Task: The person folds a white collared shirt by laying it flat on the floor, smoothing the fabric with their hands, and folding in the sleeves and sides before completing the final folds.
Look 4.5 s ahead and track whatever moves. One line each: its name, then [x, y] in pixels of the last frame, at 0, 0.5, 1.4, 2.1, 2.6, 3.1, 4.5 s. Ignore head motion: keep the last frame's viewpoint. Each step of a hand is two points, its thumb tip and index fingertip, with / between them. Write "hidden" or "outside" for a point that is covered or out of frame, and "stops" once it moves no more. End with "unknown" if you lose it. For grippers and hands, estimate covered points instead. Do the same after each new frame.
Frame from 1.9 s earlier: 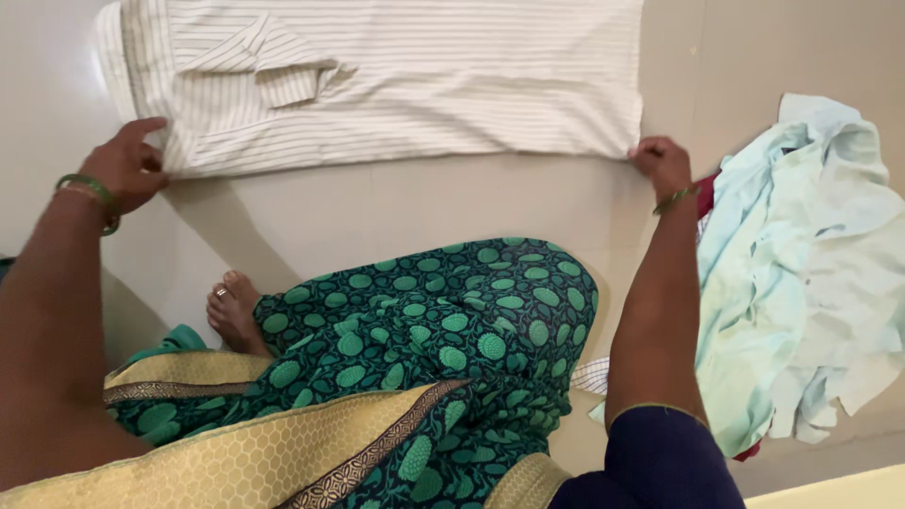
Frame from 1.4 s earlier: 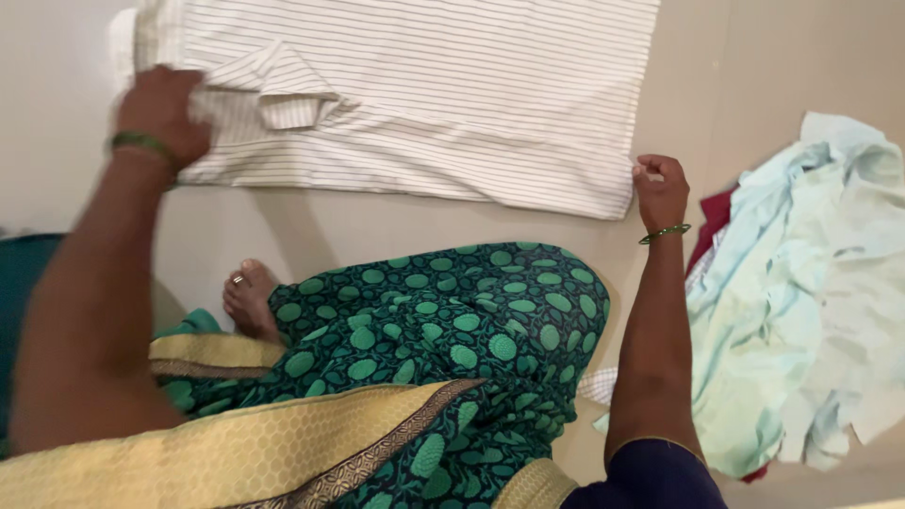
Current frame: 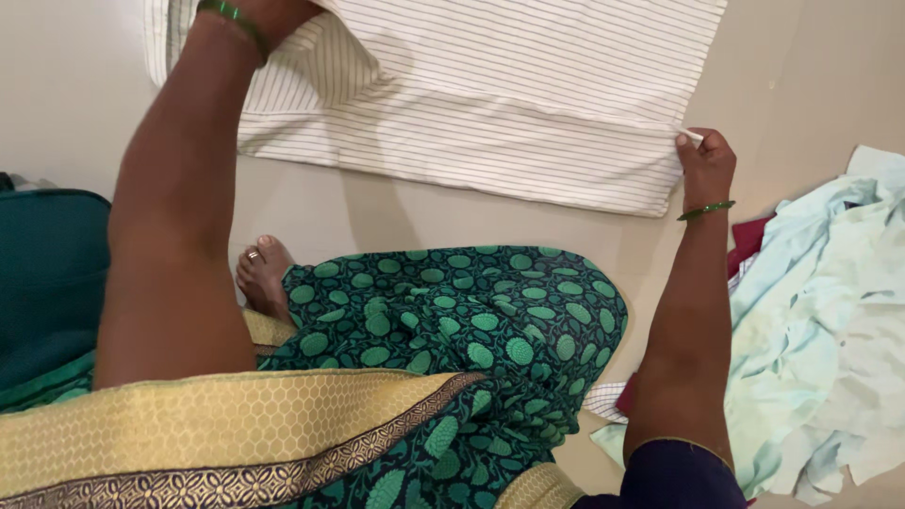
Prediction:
white striped collared shirt: [467, 49] [465, 42] [462, 43] [459, 42] [450, 53] [457, 46] [446, 50]
right hand: [679, 138]/[684, 136] [674, 128]/[674, 136] [671, 127]/[670, 140] [669, 129]/[672, 133] [673, 146]/[682, 145] [676, 155]/[705, 140] [569, 167]/[613, 125]

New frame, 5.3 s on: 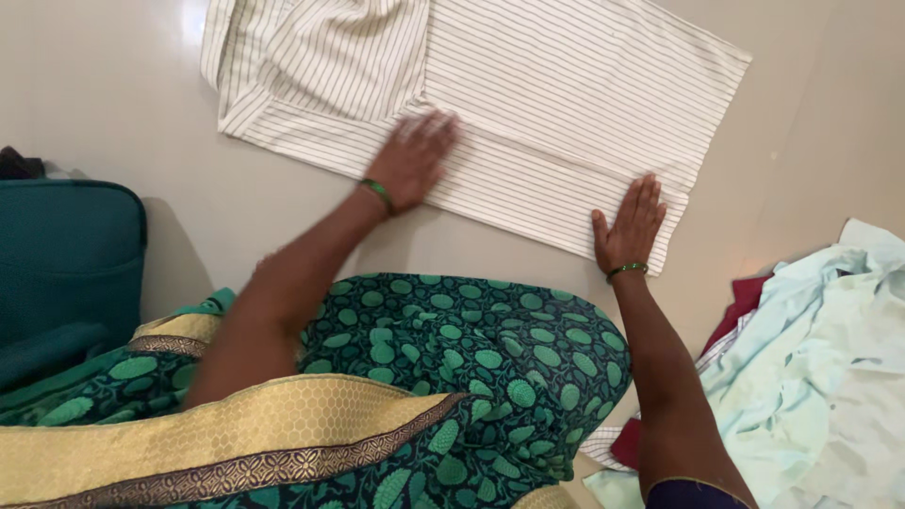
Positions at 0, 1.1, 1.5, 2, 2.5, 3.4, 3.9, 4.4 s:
white striped collared shirt: [489, 88] [494, 81] [494, 77] [491, 67] [503, 78] [497, 79] [497, 81] [497, 88]
left hand: [441, 164]/[450, 123] [448, 163]/[458, 121] [455, 161]/[457, 115] [464, 160]/[466, 110] [513, 220]/[528, 186] stops
right hand: [595, 211]/[640, 179] [451, 197]/[480, 142] [546, 215]/[581, 168] [676, 246]/[712, 244] [671, 196]/[681, 199] [656, 239]/[662, 233] [673, 218]/[685, 215] [678, 232]/[694, 232]

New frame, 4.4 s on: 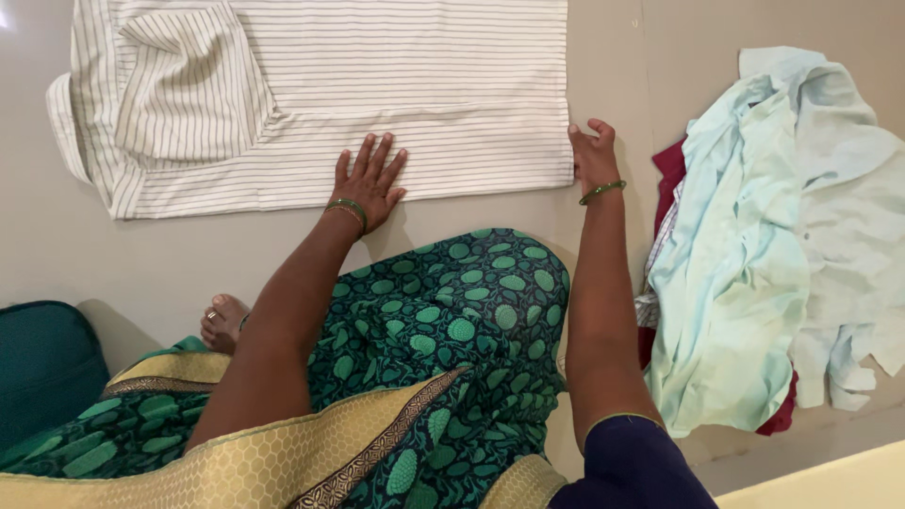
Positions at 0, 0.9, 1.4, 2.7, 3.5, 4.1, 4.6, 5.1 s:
left hand: [402, 188]/[404, 152] [402, 188]/[404, 152] [401, 188]/[403, 152] [401, 189]/[402, 152] [400, 195]/[401, 157] [396, 192]/[397, 154] [347, 199]/[337, 161] [186, 216]/[134, 187]
right hand: [572, 131]/[593, 124] [542, 126]/[547, 119] [561, 125]/[571, 103] [584, 100]/[613, 76] [533, 124]/[572, 93] [512, 192]/[541, 155] stops

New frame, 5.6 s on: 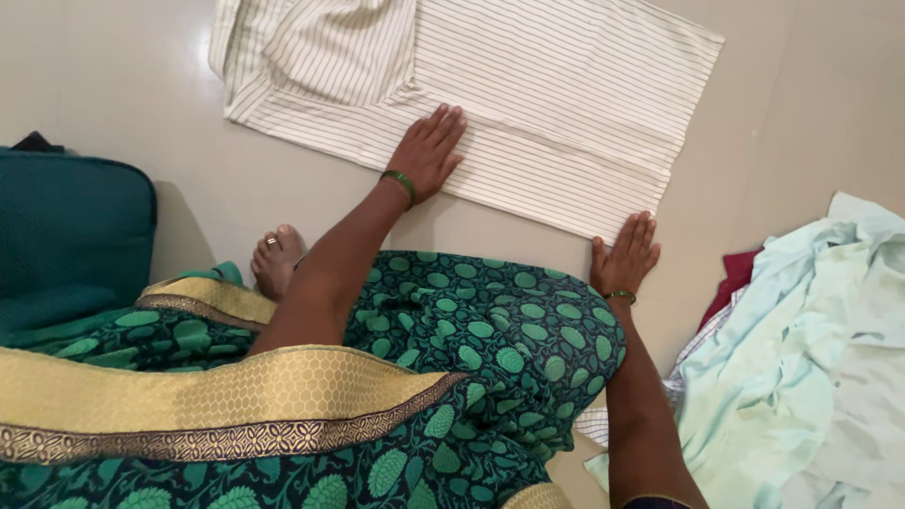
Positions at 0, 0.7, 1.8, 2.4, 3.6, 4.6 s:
white striped collared shirt: [478, 78] [472, 75] [463, 73] [476, 102] [484, 98] [484, 98]
left hand: [460, 155]/[462, 119] [420, 134]/[422, 94] [406, 135]/[409, 93] [297, 137]/[266, 98] [331, 137]/[297, 95] [238, 263]/[242, 226]
right hand: [596, 238]/[636, 215] [603, 228]/[645, 204] [580, 208]/[626, 177] [609, 254]/[653, 238] [602, 239]/[647, 220] [616, 260]/[662, 247]

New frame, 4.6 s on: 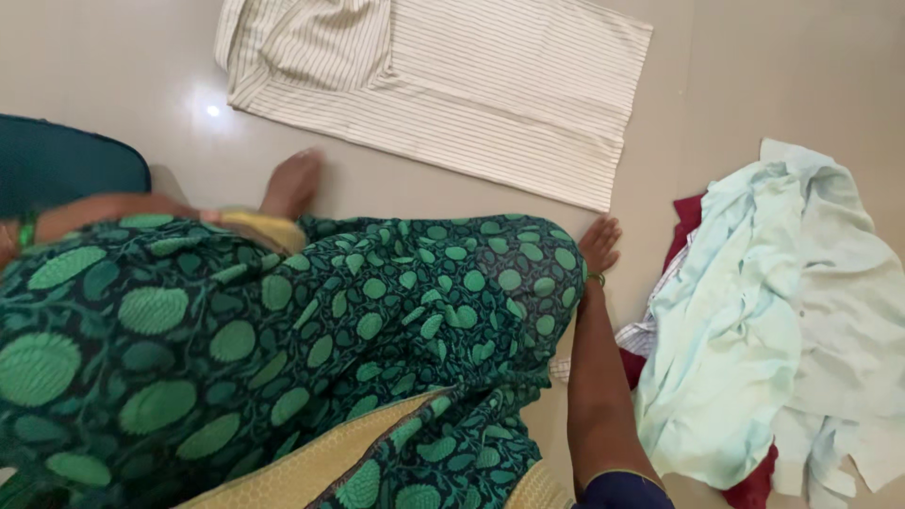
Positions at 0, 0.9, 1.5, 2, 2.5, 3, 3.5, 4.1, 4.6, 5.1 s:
white striped collared shirt: [445, 64] [445, 64] [445, 64] [445, 64] [445, 64] [445, 64] [445, 64] [431, 90] [429, 84] [435, 78]
left hand: [259, 181]/[262, 168] [443, 260]/[428, 254] [416, 304]/[440, 282] [422, 246]/[414, 234] [420, 291]/[419, 287] [377, 216]/[382, 214] [249, 136]/[231, 120] [231, 122]/[233, 124] [308, 110]/[314, 111] [303, 91]/[327, 106]
right hand: [576, 226]/[608, 204] [531, 277]/[540, 259] [528, 289]/[543, 271] [528, 295]/[545, 278] [529, 293]/[548, 278] [548, 279]/[566, 266] [510, 202]/[519, 182] [512, 212]/[517, 192] [473, 138]/[476, 133] [390, 56]/[404, 33]

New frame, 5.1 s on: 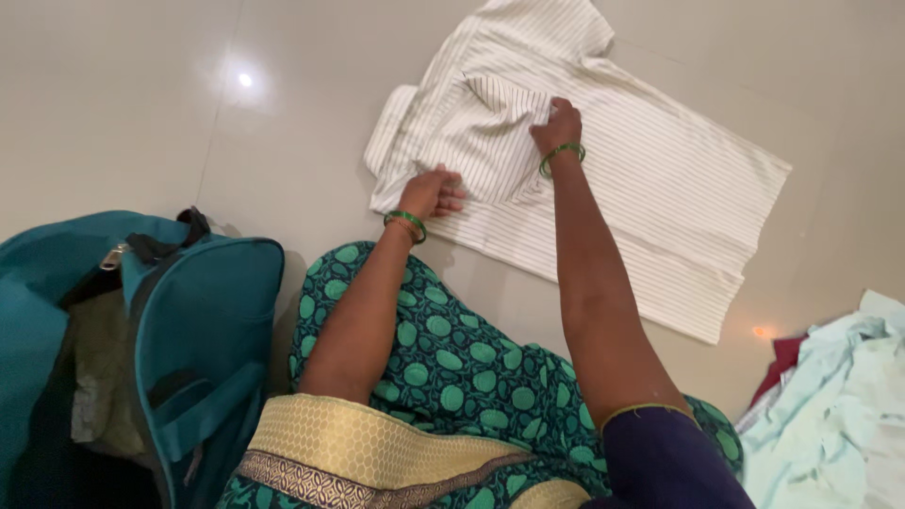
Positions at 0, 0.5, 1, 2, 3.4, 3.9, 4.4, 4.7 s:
left hand: [443, 167]/[460, 181] [409, 140]/[447, 162] [437, 152]/[448, 182] [439, 153]/[434, 156] [439, 148]/[449, 124] [439, 131]/[445, 109] [442, 126]/[448, 120] [440, 120]/[449, 100]
right hand: [532, 128]/[554, 105] [542, 244]/[528, 247] [506, 209]/[522, 190] [531, 203]/[533, 206] [540, 189]/[550, 174] [536, 183]/[544, 167] [534, 185]/[543, 176] [536, 174]/[538, 168]

